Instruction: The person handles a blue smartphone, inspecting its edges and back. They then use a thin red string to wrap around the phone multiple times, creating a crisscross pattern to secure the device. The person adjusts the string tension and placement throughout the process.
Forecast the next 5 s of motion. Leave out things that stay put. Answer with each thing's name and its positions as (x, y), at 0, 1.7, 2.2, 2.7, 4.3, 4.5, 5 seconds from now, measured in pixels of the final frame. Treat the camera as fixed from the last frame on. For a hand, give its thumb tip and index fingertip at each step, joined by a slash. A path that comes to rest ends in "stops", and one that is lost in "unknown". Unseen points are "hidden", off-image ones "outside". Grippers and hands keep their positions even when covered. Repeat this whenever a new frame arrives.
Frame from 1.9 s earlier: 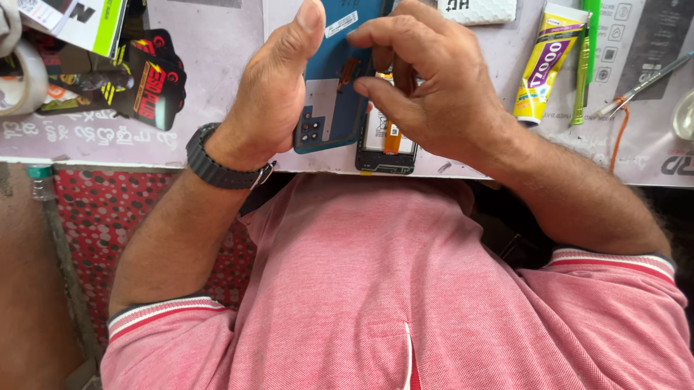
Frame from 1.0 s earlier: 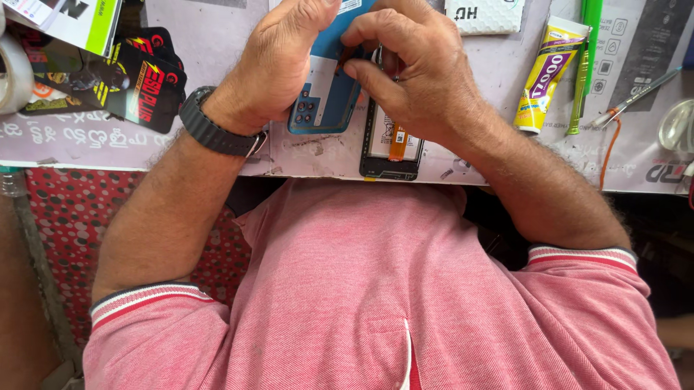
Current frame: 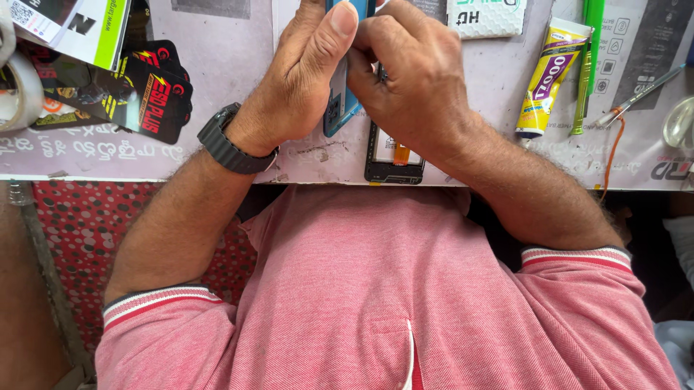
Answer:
blue phone back cover: (345, 54) hidden (411, 37) (445, 79) (395, 102) (401, 95) (409, 60)
black smartphone body: (395, 117) (395, 117) (395, 117) (395, 117) hidden hidden (408, 65)
right hand: (358, 48)/(366, 48) (344, 104)/(361, 83) (444, 57)/(412, 35) (483, 74)/(493, 76) unknown

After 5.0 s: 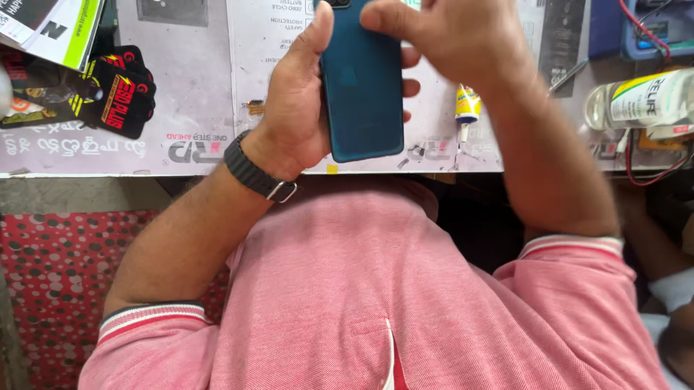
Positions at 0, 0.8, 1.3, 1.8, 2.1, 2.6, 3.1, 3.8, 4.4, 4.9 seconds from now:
blue phone back cover: (363, 74) (357, 39) (355, 39) (356, 41) (354, 40) (354, 25) (353, 28) (382, 50) (365, 53) (359, 46)
black smartphone body: (361, 76) (340, 50) (341, 53) (339, 53) (339, 52) (342, 40) (352, 39) (366, 38) (337, 38) (341, 40)
left hand: (308, 3)/(395, 26) (273, 9)/outside (280, 14)/outside (276, 14)/outside (281, 12)/outside (292, 21)/(381, 10) (376, 43)/(370, 5) (407, 89)/(383, 20) (368, 78)/(381, 32) (378, 79)/(370, 22)
right hand: (374, 23)/(394, 21) (370, 114)/(379, 26) (367, 115)/(371, 29) (367, 111)/(376, 27) (363, 116)/(372, 29) (364, 116)/(375, 21) (369, 112)/(389, 19) (377, 116)/(409, 39) (377, 131)/(409, 47) (375, 126)/(399, 44)

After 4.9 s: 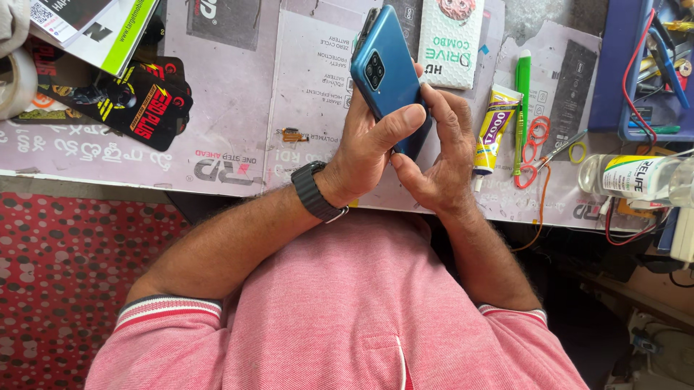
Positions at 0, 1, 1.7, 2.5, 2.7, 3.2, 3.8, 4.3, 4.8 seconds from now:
blue phone back cover: (391, 81) (389, 79) (382, 99) (374, 128) (374, 120) (340, 99) (346, 97) (343, 95) (372, 99)
black smartphone body: (377, 74) (377, 75) (401, 87) (375, 120) (387, 100) (340, 101) (336, 112) (337, 106) hidden
left hand: (409, 113)/(403, 63) (387, 91)/(403, 58) (382, 101)/(384, 71) (334, 132)/(332, 98) (324, 124)/(360, 47) (237, 69)/(332, 63) (232, 72)/(335, 58) (263, 69)/(339, 56) (318, 67)/(359, 59)
right hand: (392, 154)/(427, 86) (391, 151)/(428, 88) (409, 144)/(420, 126) (397, 149)/(416, 133) (424, 139)/(421, 125) (358, 163)/(396, 103) (362, 157)/(386, 102) (359, 158)/(378, 108) (396, 148)/(405, 93)

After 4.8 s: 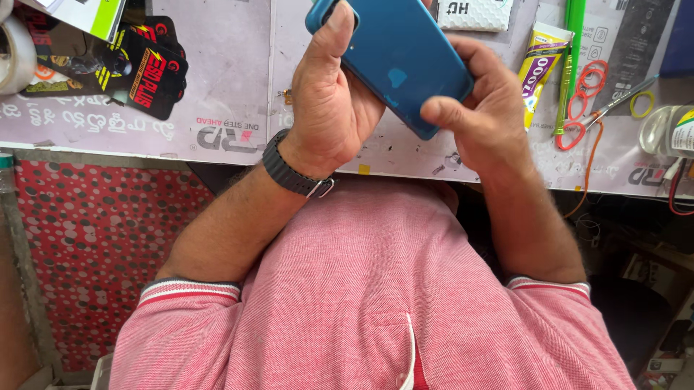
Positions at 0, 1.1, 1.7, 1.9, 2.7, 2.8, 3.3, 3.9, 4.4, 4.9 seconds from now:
blue phone back cover: (397, 54) (404, 81) (400, 89) (397, 76) (411, 68) (412, 66) (412, 70) (420, 62) (418, 63) (440, 46)
black smartphone body: hidden (405, 74) (401, 80) (398, 73) (409, 77) (410, 77) (411, 78) (419, 72) (418, 73) (439, 62)
left hand: (331, 17)/(382, 5) (340, 85)/(340, 60) (336, 81)/(338, 68) (336, 75)/(334, 59) (366, 75)/(353, 42) (367, 75)/(361, 50) (364, 77)/(355, 55) (398, 78)/(383, 60) (399, 73)/(391, 55) (406, 59)/(405, 40)
right hand: (423, 113)/(438, 45) (434, 96)/(455, 84) (439, 106)/(452, 86) (437, 95)/(452, 77) (431, 97)/(445, 77) (438, 95)/(453, 74) (437, 96)/(454, 74) (440, 84)/(452, 62) (440, 84)/(455, 62) (460, 78)/(477, 69)

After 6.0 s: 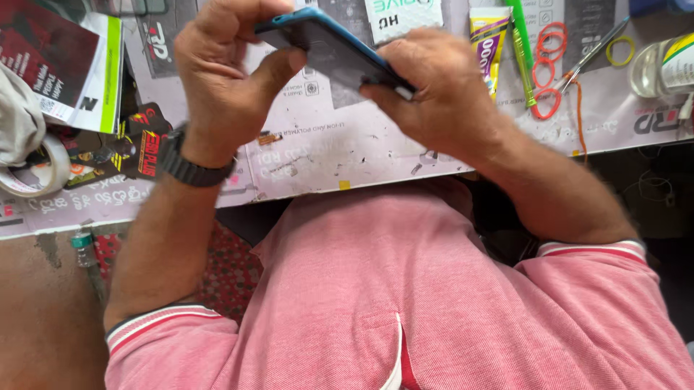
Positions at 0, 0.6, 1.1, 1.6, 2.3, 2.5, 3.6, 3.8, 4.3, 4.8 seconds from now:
blue phone back cover: (342, 43) (339, 69) (343, 68) (349, 71) (348, 77) (352, 102) (293, 162) (287, 166) (300, 164) (350, 90)
black smartphone body: (334, 55) (341, 77) (345, 76) (350, 77) (351, 86) (356, 116) (293, 173) (288, 177) (302, 170) (350, 102)
left hand: (303, 59)/(286, 24) (316, 83)/(312, 65) (327, 81)/(316, 72) (339, 80)/(321, 77) (335, 93)/(326, 78) (334, 121)/(327, 105) (252, 187)/(235, 167) (249, 188)/(230, 170) (265, 184)/(247, 165) (302, 106)/(300, 89)
right hand: (361, 93)/(376, 75) (365, 84)/(362, 61) (364, 82)/(362, 61) (362, 80)/(358, 64) (385, 90)/(383, 60) (385, 114)/(392, 90) (346, 161)/(346, 144) (345, 166)/(341, 140) (354, 165)/(351, 136) (398, 101)/(405, 84)

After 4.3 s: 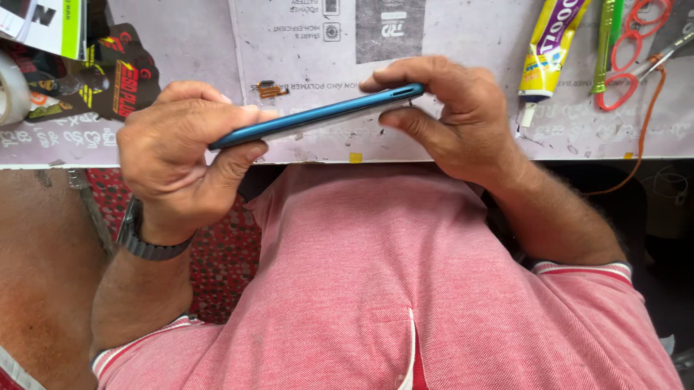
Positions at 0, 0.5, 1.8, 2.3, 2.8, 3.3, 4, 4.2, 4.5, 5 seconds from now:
blue phone back cover: (317, 115) (391, 18) (370, 24) (372, 30) (371, 32) (372, 40) (383, 38) (389, 31) (407, 18) (417, 13)
black smartphone body: (319, 124) (389, 35) (371, 38) (371, 42) (372, 39) (376, 41) (383, 44) (390, 38) (400, 32) (418, 22)
left hand: (271, 138)/(250, 112) (324, 34)/(325, 8) (357, 42)/(352, 14) (358, 49)/(353, 23) (363, 56)/(358, 30) (357, 48)/(363, 33) (355, 42)/(351, 27) (370, 38)/(366, 17) (376, 11)/outside (388, 5)/outside
right hand: (382, 121)/(383, 83) (448, 41)/(465, 17) (388, 45)/(400, 11) (385, 42)/(400, 22) (379, 46)/(388, 19) (376, 46)/(384, 28) (405, 49)/(418, 18) (409, 43)/(422, 13) (411, 31)/(420, 2) (428, 37)/outside

